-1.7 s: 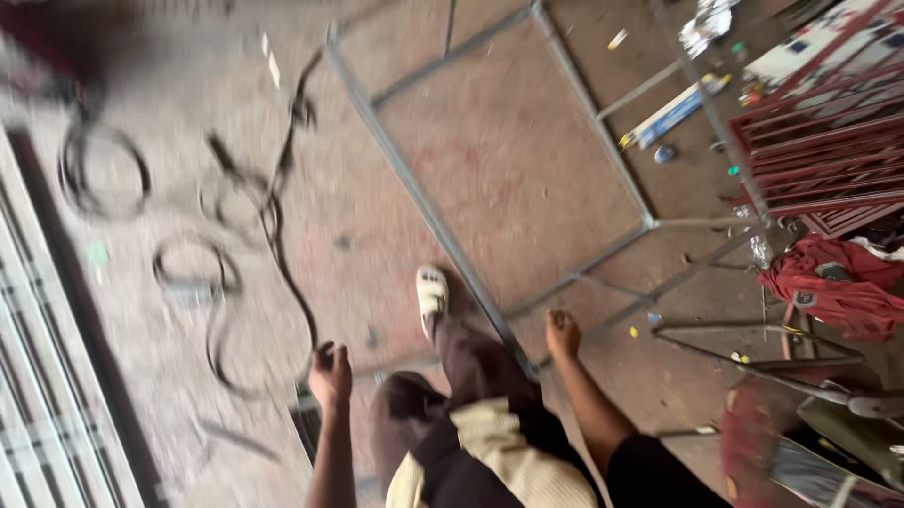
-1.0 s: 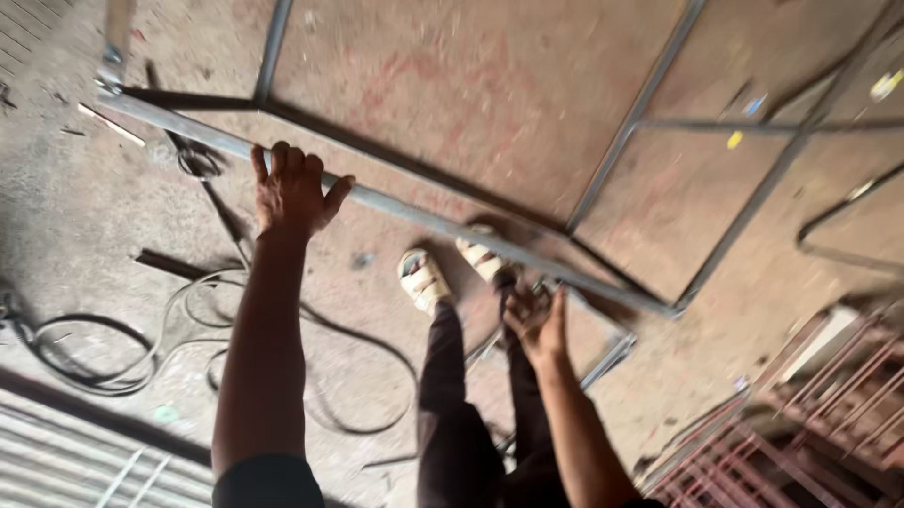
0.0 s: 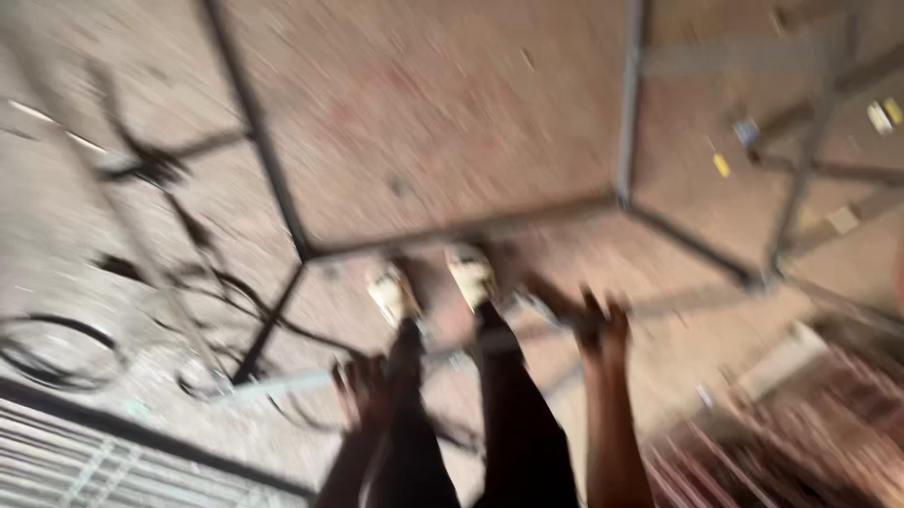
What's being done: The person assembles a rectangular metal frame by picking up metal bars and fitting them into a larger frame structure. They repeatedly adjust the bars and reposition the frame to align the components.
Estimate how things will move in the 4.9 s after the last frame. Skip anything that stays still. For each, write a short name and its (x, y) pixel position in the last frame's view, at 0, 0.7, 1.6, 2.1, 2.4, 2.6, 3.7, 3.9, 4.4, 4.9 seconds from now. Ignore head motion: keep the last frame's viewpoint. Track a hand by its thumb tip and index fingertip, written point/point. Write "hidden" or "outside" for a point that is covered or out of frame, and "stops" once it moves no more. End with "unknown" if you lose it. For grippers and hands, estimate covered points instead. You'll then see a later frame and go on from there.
large rectangular metal frame: (459, 183) (410, 81) (392, 71) (419, 101) (408, 127) (411, 149) (468, 166) (474, 164) (453, 152) (460, 157)
left hand: (406, 353)/(377, 344) (387, 260)/(368, 279) (362, 263)/(348, 262) (372, 255)/(351, 257) (363, 262)/(354, 273) (345, 260)/(347, 272) (482, 341)/(475, 346) stops
right hand: (627, 292)/(607, 287) (623, 131)/(680, 132) (494, 195)/(513, 185) (501, 191)/(524, 184) (490, 193)/(517, 186) (486, 186)/(521, 178) (576, 264)/(601, 246) (576, 264)/(601, 247) (580, 262)/(599, 248) (587, 264)/(602, 252)

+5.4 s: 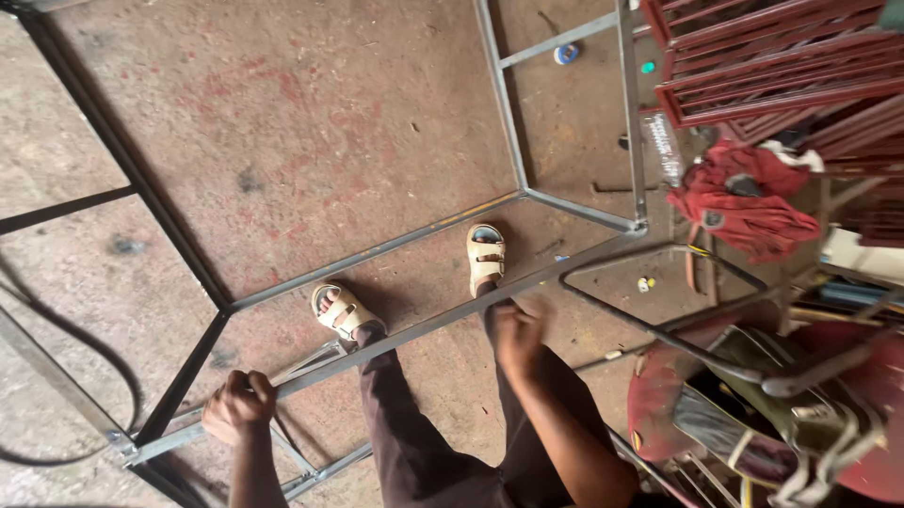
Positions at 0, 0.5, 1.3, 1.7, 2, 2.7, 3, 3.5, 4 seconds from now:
large rectangular metal frame: (339, 190) (365, 200) (334, 155) (147, 88) (125, 76) outside outside outside outside
grey welding ground cable with hook: outside outside outside outside outside outside outside (4, 113) (46, 121)
left hand: (251, 369)/(252, 383) (248, 379)/(256, 375) (157, 256)/(145, 263) (189, 226)/(178, 231) (201, 230)/(195, 231) outside outside outside (36, 131)/(27, 138)
right hand: (506, 307)/(526, 293) (551, 249)/(517, 236) (521, 118)/(499, 109) (457, 204)/(481, 189) (301, 225)/(312, 199) outside outside outside outside

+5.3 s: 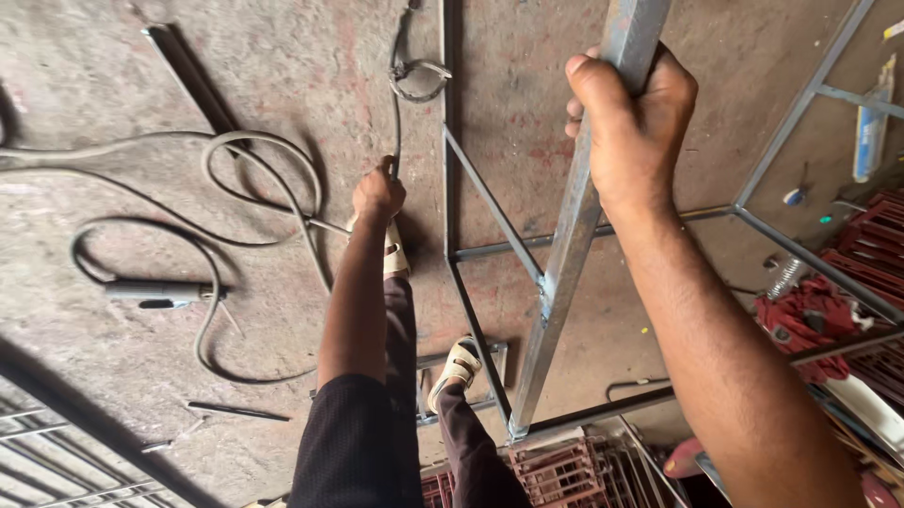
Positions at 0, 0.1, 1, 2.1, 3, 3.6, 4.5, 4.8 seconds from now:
large rectangular metal frame: (650, 176) (651, 179) hidden (780, 283) stops
grey welding ground cable with hook: (397, 141) (402, 141) (394, 179) stops
left hand: (396, 180)/(393, 157) (397, 183)/(396, 159) (406, 292)/(402, 286) outside outside outside outside outside

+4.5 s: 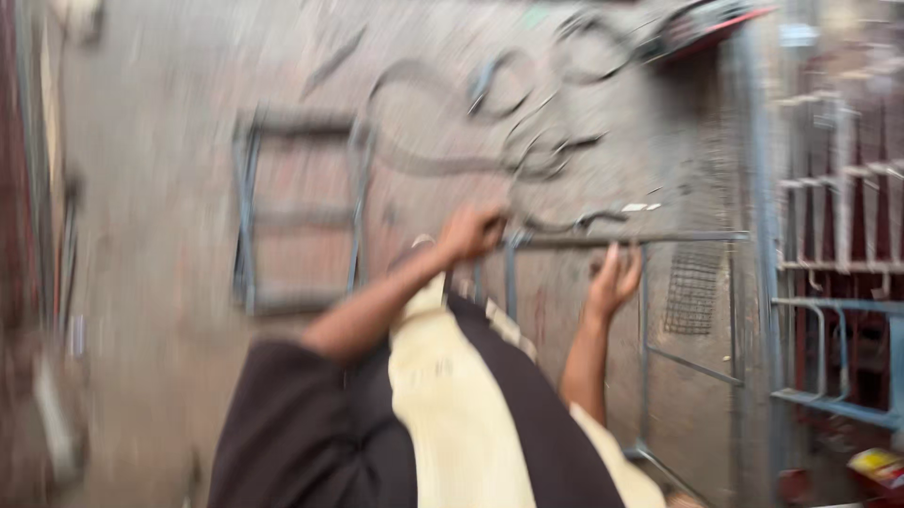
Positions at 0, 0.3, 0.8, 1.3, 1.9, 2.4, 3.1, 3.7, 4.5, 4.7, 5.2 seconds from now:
left hand: (502, 229)/(512, 217) (431, 253)/(435, 242) (341, 339)/(346, 329) (266, 382)/(272, 372) (262, 383)/(267, 373) (285, 373)/(294, 363) (311, 358)/(317, 350) (329, 345)/(335, 340) (333, 331)/(338, 326) (335, 330)/(340, 326) (333, 336)/(338, 334)
right hand: (615, 253)/(632, 244) (538, 238)/(552, 220) (495, 338)/(502, 331) (408, 336)/(408, 337) (396, 343)/(402, 332) (411, 349)/(417, 337) (432, 343)/(439, 333) (439, 333)/(448, 320) (438, 316)/(447, 305) (439, 317)/(449, 305) (434, 322)/(443, 310)

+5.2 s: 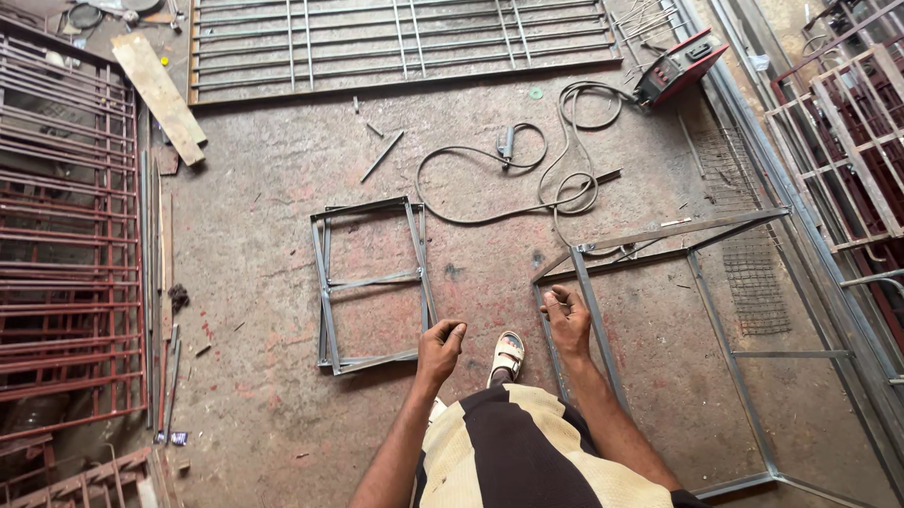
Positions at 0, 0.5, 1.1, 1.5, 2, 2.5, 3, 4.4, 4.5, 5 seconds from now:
left hand: (462, 327)/(464, 328) (464, 330)/(465, 332) (492, 309)/(494, 308) (501, 298)/(501, 298) (473, 323)/(477, 325) (463, 342)/(467, 343) (504, 369)/(505, 370) (511, 391)/(513, 391) (512, 393)/(514, 393) (523, 404)/(524, 403)
right hand: (548, 297)/(551, 290) (543, 301)/(548, 293) (589, 289)/(594, 282) (622, 295)/(629, 289) (565, 389)/(578, 386) (557, 408)/(572, 404) (609, 464)/(621, 460) (623, 476)/(633, 470) (623, 479)/(634, 473) (629, 497)/(638, 490)

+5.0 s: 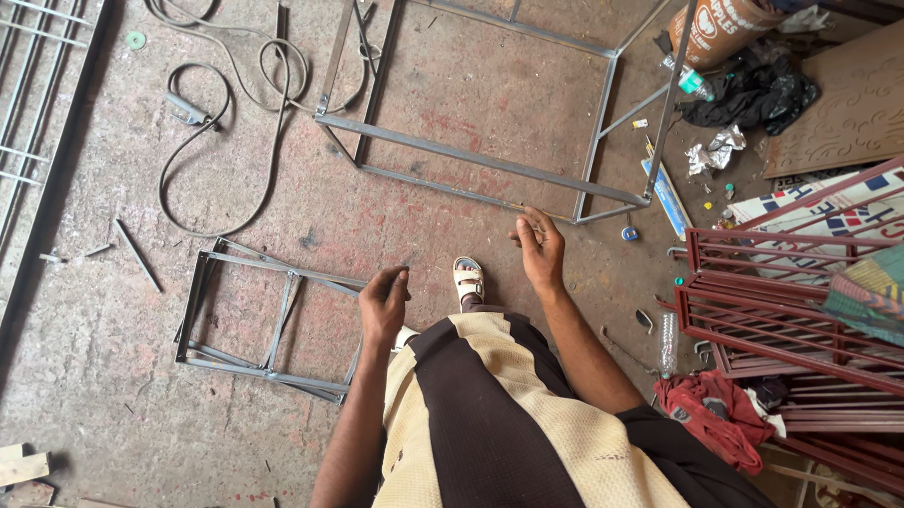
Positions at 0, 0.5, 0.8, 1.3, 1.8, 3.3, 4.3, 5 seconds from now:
left hand: (404, 274)/(406, 271) (390, 286)/(393, 282) (384, 293)/(387, 290) (387, 290)/(389, 286) (386, 288)/(389, 283) (381, 290)/(383, 285) (353, 332)/(355, 325) (278, 334)/(277, 329)
right hand: (521, 222)/(523, 209) (495, 218)/(497, 205) (481, 218)/(482, 205) (481, 217)/(482, 203) (480, 216)/(481, 204) (476, 220)/(477, 209) (440, 255)/(440, 242) (317, 228)/(317, 223)

